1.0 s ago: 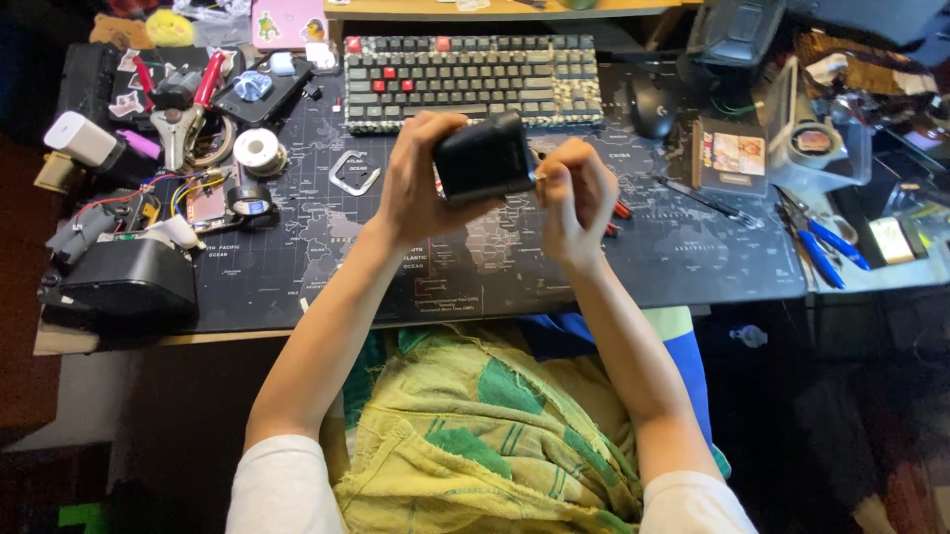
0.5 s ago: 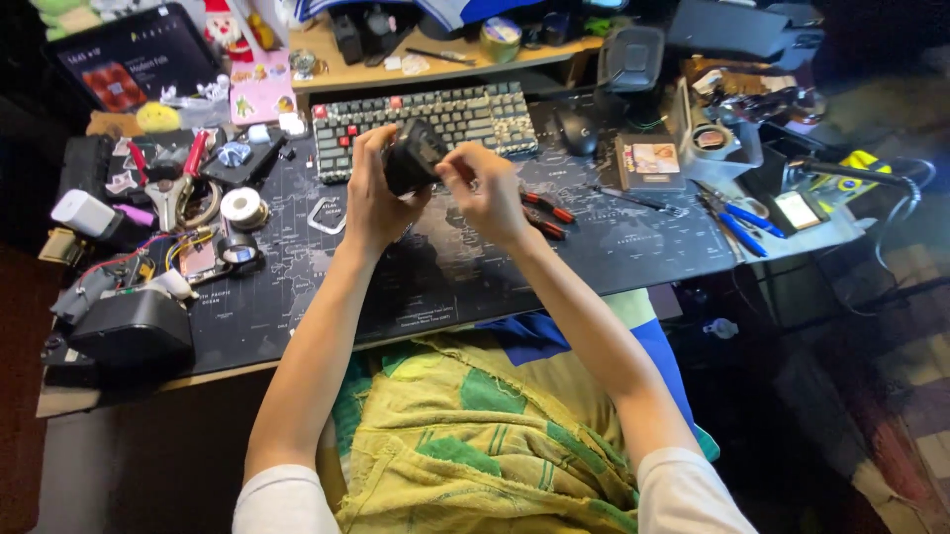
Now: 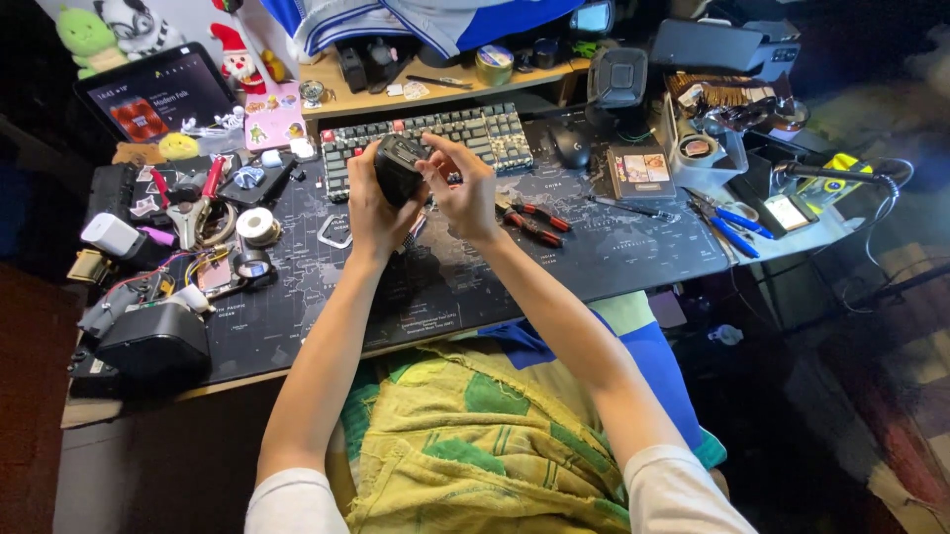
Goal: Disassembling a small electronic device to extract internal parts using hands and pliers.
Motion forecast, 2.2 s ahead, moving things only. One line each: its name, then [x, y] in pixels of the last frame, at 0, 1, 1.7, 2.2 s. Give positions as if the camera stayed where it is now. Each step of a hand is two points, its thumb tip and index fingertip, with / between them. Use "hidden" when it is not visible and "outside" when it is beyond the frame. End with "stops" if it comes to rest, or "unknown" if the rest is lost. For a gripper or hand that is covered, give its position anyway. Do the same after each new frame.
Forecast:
right hand: [417, 162]/[422, 137] [426, 156]/[428, 157] stops

